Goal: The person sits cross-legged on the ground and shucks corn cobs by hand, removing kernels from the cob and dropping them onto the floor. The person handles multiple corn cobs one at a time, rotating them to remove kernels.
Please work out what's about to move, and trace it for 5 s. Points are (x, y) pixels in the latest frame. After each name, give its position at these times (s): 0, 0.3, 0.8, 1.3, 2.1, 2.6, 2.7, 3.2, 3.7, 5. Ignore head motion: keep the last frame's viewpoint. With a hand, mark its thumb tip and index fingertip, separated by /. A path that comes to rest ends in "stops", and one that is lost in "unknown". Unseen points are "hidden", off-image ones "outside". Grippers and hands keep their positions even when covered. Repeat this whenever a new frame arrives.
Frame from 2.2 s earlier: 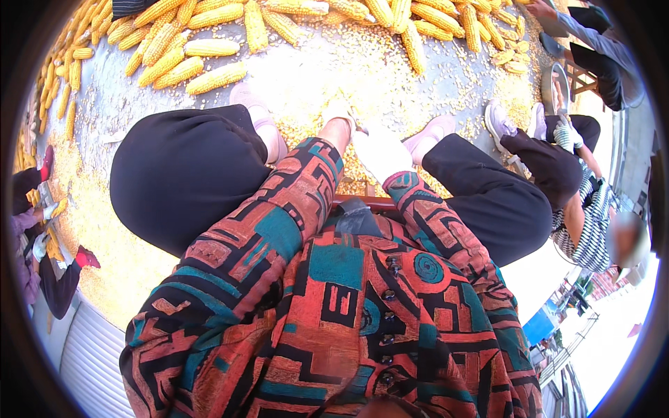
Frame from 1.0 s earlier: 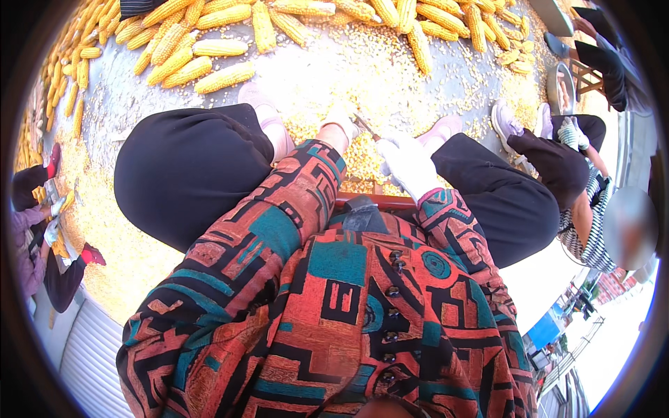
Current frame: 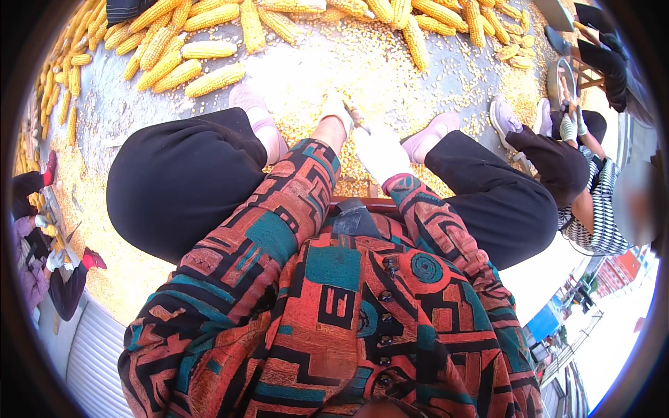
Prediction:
red-handled screwdriver: (358, 123) (361, 124) (367, 108) (368, 132) (356, 117) (381, 107) (395, 102) (403, 95) (424, 94) (353, 133)
corn cob with pink core: (344, 103) (346, 108) (343, 103) (342, 106) (348, 109) (347, 106) (349, 101) (360, 93) (360, 93) hidden
short yellow corn cob: hidden hidden hidden hidden hidden (324, 19) (324, 19) (324, 19) (324, 20) (343, 98)
left hand: (331, 91)/(348, 99) (330, 93)/(345, 100) (329, 95)/(346, 98) (332, 92)/(344, 98) (334, 96)/(348, 102) (346, 95)/(348, 101) (352, 96)/(347, 100) (334, 5)/(331, 19) (330, 1)/(333, 9) (324, 89)/(335, 99)
right hand: (361, 133)/(365, 132) (365, 134)/(365, 136) (366, 111)/(368, 119) (373, 139)/(375, 143) (357, 123)/(363, 123) (389, 117)/(388, 119) (403, 116)/(399, 117) (424, 108)/(405, 107) (440, 105)/(418, 105) (356, 141)/(361, 136)

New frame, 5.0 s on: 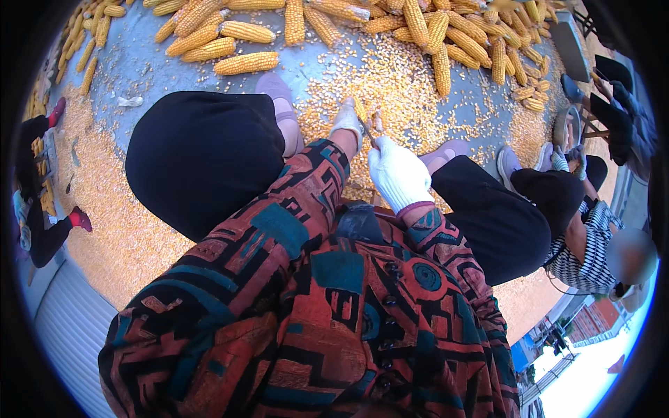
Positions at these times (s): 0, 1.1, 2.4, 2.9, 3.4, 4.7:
red-handled screwdriver: (373, 142) (382, 141) (369, 125) (378, 128) (378, 155) (361, 120)
right hand: (375, 150)/(379, 147) (390, 150)/(393, 143) (371, 131)/(376, 131) (384, 136)/(385, 138) (382, 163)/(387, 155) (361, 124)/(368, 126)

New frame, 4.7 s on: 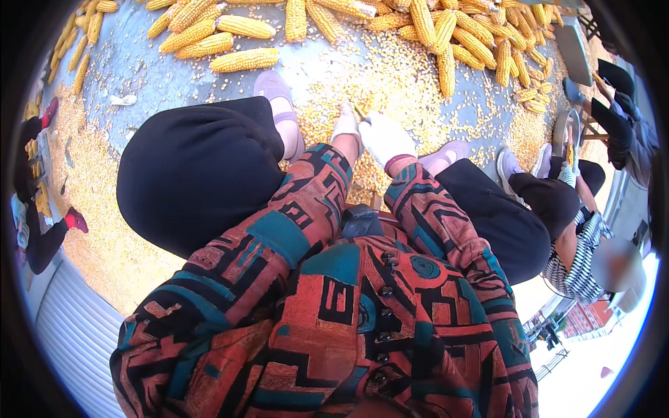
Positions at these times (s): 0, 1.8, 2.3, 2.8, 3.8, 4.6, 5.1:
red-handled screwdriver: (366, 120) (381, 152) (377, 121) (391, 159) (381, 145) (389, 160) (384, 163)
right hand: (365, 125)/(372, 126) (384, 157)/(387, 156) (379, 130)/(384, 128) (394, 173)/(400, 157) (380, 154)/(384, 147) (392, 173)/(398, 159) (386, 175)/(391, 163)

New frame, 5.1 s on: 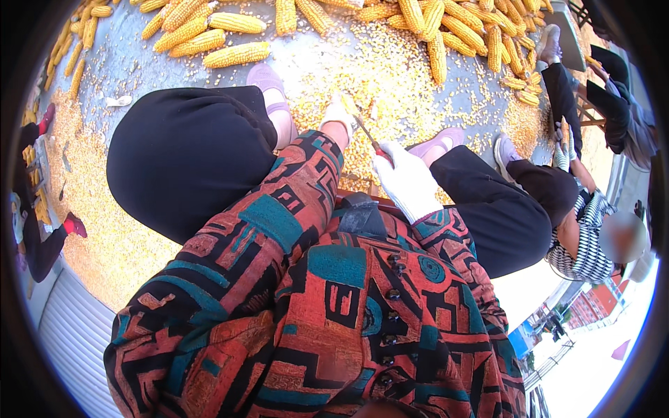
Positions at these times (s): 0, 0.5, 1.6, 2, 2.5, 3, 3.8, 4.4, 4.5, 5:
red-handled screwdriver: (376, 147) (374, 132) (376, 125) (381, 147) (369, 131) (402, 100) (413, 122) (424, 147) stops
corn cob with pink core: hidden hidden hidden hidden hidden (341, 104) (391, 74) (450, 49) (478, 39) (511, 36)
short yellow corn cob: (348, 106) (351, 105) (349, 106) (350, 106) (348, 105) (365, 94) stops
left hand: (333, 93)/(346, 95) (339, 93)/(354, 100) (334, 96)/(349, 105) (334, 95)/(349, 105) (334, 94)/(349, 103) (341, 95)/(353, 104) (387, 45)/(392, 60) outside/(463, 25) outside/(475, 8) (536, 2)/(496, 2)
right hand: (380, 159)/(384, 147) (373, 142)/(380, 133) (379, 133)/(382, 127) (385, 156)/(391, 147) (371, 136)/(374, 133) (402, 111)/(402, 111) (393, 90)/(395, 88) (445, 84)/(432, 83) (468, 75)/(450, 72) (533, 60)/(496, 61)

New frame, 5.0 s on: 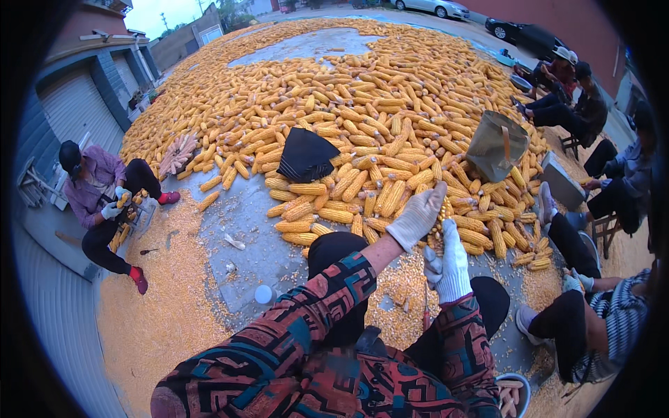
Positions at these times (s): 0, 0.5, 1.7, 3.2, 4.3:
corn cob with pink core: (440, 216) (451, 228) (446, 225) (447, 246) (433, 229)
left hand: (441, 190)/(439, 203) (446, 194)/(450, 202) (437, 191)/(446, 207) (463, 206)/(462, 222) (433, 178)/(439, 195)
right hand: (450, 221)/(434, 233) (470, 228)/(441, 238) (453, 236)/(442, 237) (459, 229)/(442, 233) (450, 239)/(444, 230)

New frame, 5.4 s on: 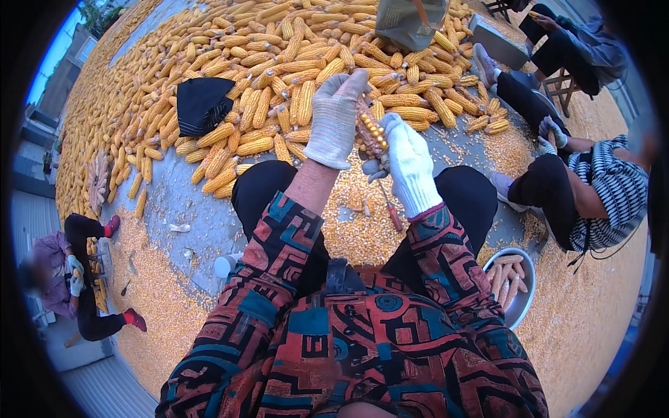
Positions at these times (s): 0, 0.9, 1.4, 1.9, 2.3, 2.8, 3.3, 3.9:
corn cob with pink core: (370, 129) (368, 127) (382, 127) (392, 146) (377, 124) (391, 118) (395, 116) (394, 113)
left hand: (365, 75)/(368, 87) (348, 66)/(362, 84) (364, 68)/(379, 88) (387, 90)/(393, 107) (355, 70)/(366, 93) (384, 80)/(387, 100) (390, 89)/(393, 106) (381, 91)/(390, 93)
right hand: (389, 118)/(378, 120) (389, 123)/(381, 124) (399, 112)/(377, 128) (401, 113)/(380, 128) (397, 115)/(378, 134) (415, 109)/(390, 134) (422, 108)/(397, 128) (420, 114)/(404, 121)

